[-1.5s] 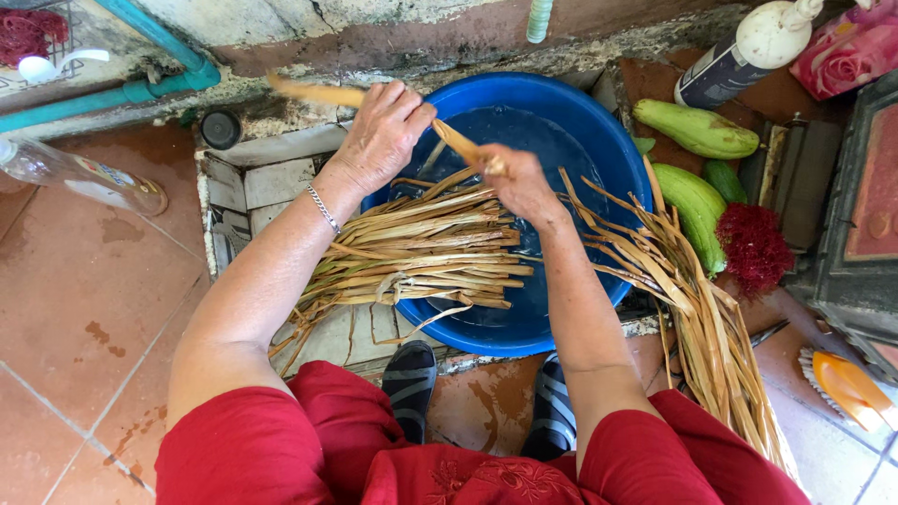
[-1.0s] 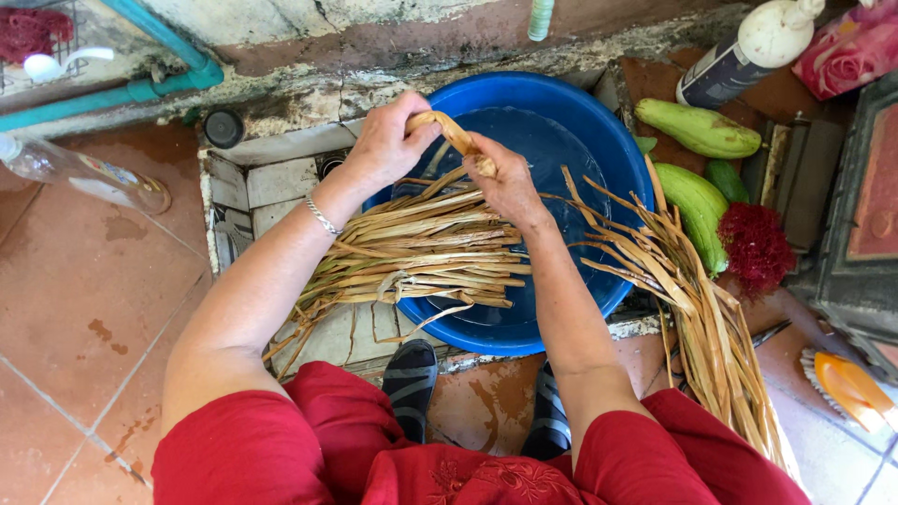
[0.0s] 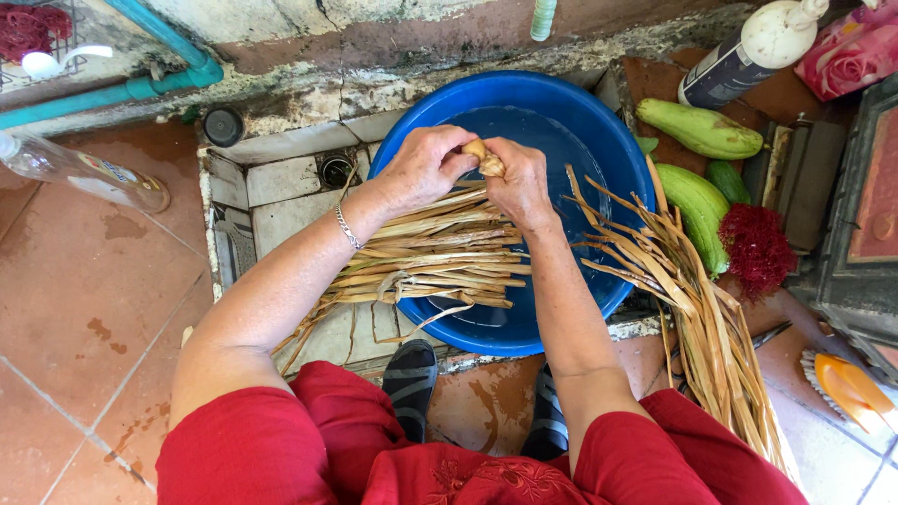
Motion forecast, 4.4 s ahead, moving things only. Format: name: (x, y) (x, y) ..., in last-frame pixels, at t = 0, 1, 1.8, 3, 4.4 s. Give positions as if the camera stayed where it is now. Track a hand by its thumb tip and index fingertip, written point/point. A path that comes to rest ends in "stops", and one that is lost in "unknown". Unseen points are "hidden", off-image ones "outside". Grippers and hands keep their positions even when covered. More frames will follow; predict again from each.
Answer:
small bunch of dried tan stalks: (484, 157) (512, 147) (493, 149) (499, 159) (523, 147)
left hand: (475, 160)/(476, 148) (442, 149)/(443, 137) (449, 155)/(444, 162) (483, 164)/(485, 143) (437, 188)/(443, 171)
right hand: (486, 159)/(480, 147) (532, 136)/(534, 101) (493, 141)/(495, 136) (489, 147)/(487, 140) (556, 121)/(554, 124)

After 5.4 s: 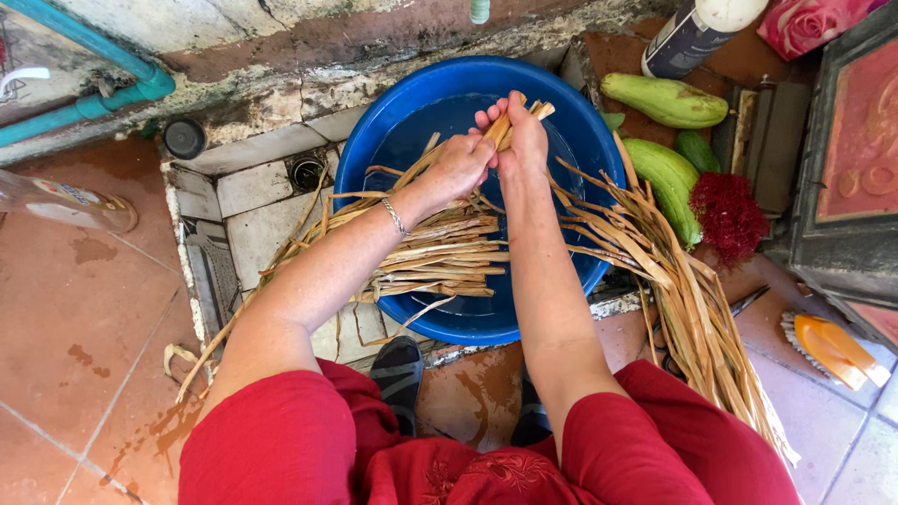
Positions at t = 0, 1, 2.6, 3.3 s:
small bunch of dried tan stalks: (497, 133) (577, 115) hidden (520, 129)
left hand: (487, 137)/(489, 165) (494, 193)/(494, 217) (434, 185)/(428, 176) (487, 140)/(497, 140)

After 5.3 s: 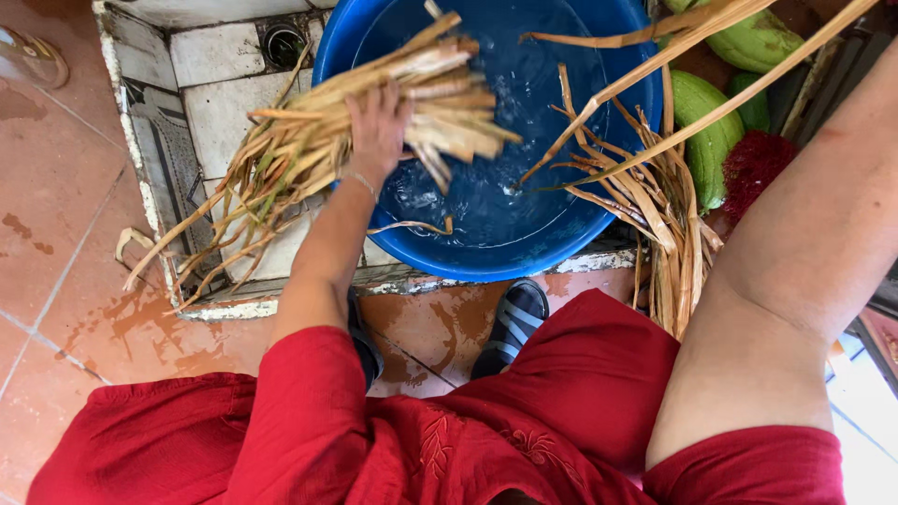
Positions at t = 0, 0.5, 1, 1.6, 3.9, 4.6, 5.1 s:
small bunch of dried tan stalks: hidden hidden (601, 74) (564, 30) hidden (607, 22) (620, 14)
left hand: (391, 120)/(414, 86) (433, 139)/(446, 113) (427, 180)/(420, 182) outside (444, 111)/(441, 106) (544, 18)/outside (539, 8)/outside

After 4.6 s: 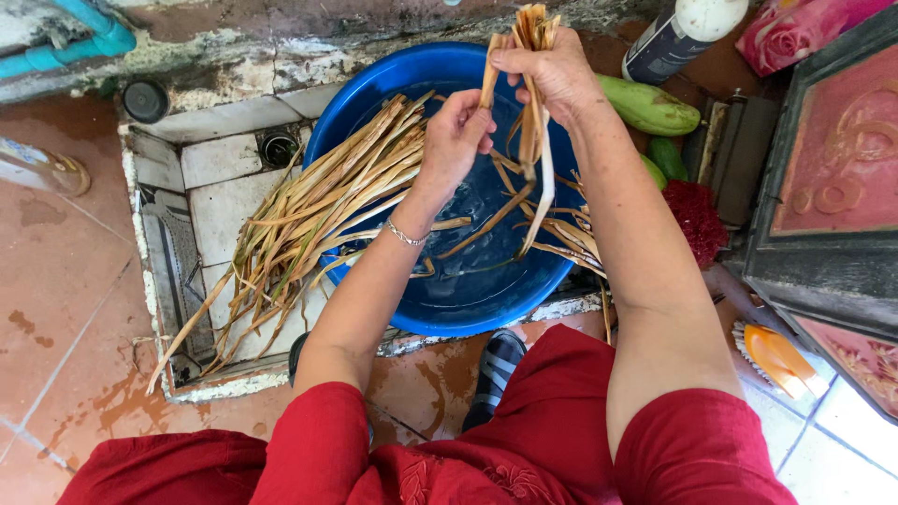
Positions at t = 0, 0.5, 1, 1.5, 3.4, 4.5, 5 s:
small bunch of dried tan stalks: (533, 112) (539, 106) (539, 116) (537, 117) (528, 105) (597, 120) hidden
left hand: (486, 114)/(489, 101) (480, 107)/(487, 93) (479, 112)/(483, 82) (475, 112)/(476, 83) (515, 99)/(526, 120) (477, 268)/(479, 278) (423, 265)/(433, 242)
right hand: (498, 56)/(505, 50) (492, 47)/(503, 42) (488, 60)/(488, 48) (478, 102)/(478, 89) (551, 5)/(536, 20) unknown

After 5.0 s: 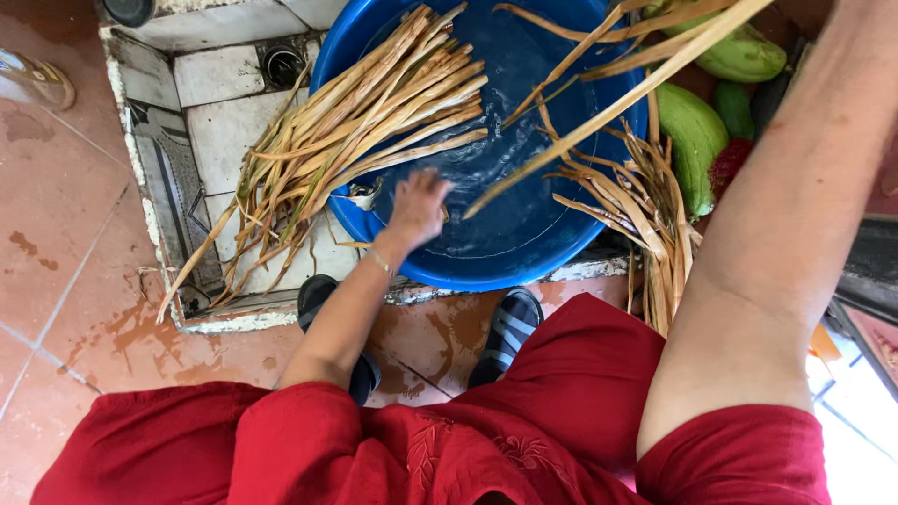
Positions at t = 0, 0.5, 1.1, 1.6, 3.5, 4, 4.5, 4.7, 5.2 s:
small bunch of dried tan stalks: hidden hidden (590, 19) outside (648, 41) (681, 45) (595, 59) (582, 67) (563, 40)
left hand: (439, 208)/(451, 185) (482, 87)/(476, 94) outside outside/(590, 13) (508, 234)/(513, 255) (488, 247)/(496, 258) (434, 155)/(420, 122) (439, 133)/(428, 125) (498, 49)/(514, 57)

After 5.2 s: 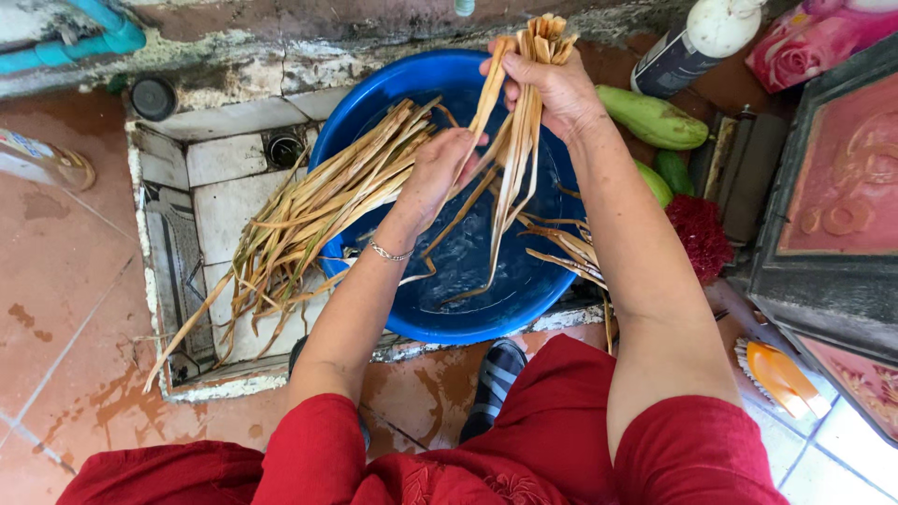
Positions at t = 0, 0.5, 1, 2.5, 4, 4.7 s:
small bunch of dried tan stalks: (522, 126) (518, 118) (528, 123) (511, 117) (497, 119) (507, 125)
left hand: (470, 134)/(484, 140) (495, 67)/(503, 86) (505, 65)/(515, 85) (454, 143)/(452, 146) (462, 110)/(460, 102) (474, 97)/(479, 72)
right hand: (504, 59)/(497, 47) (500, 42)/(492, 39) (506, 50)/(497, 52) (496, 95)/(493, 86) (473, 113)/(479, 104) (509, 43)/(501, 34)

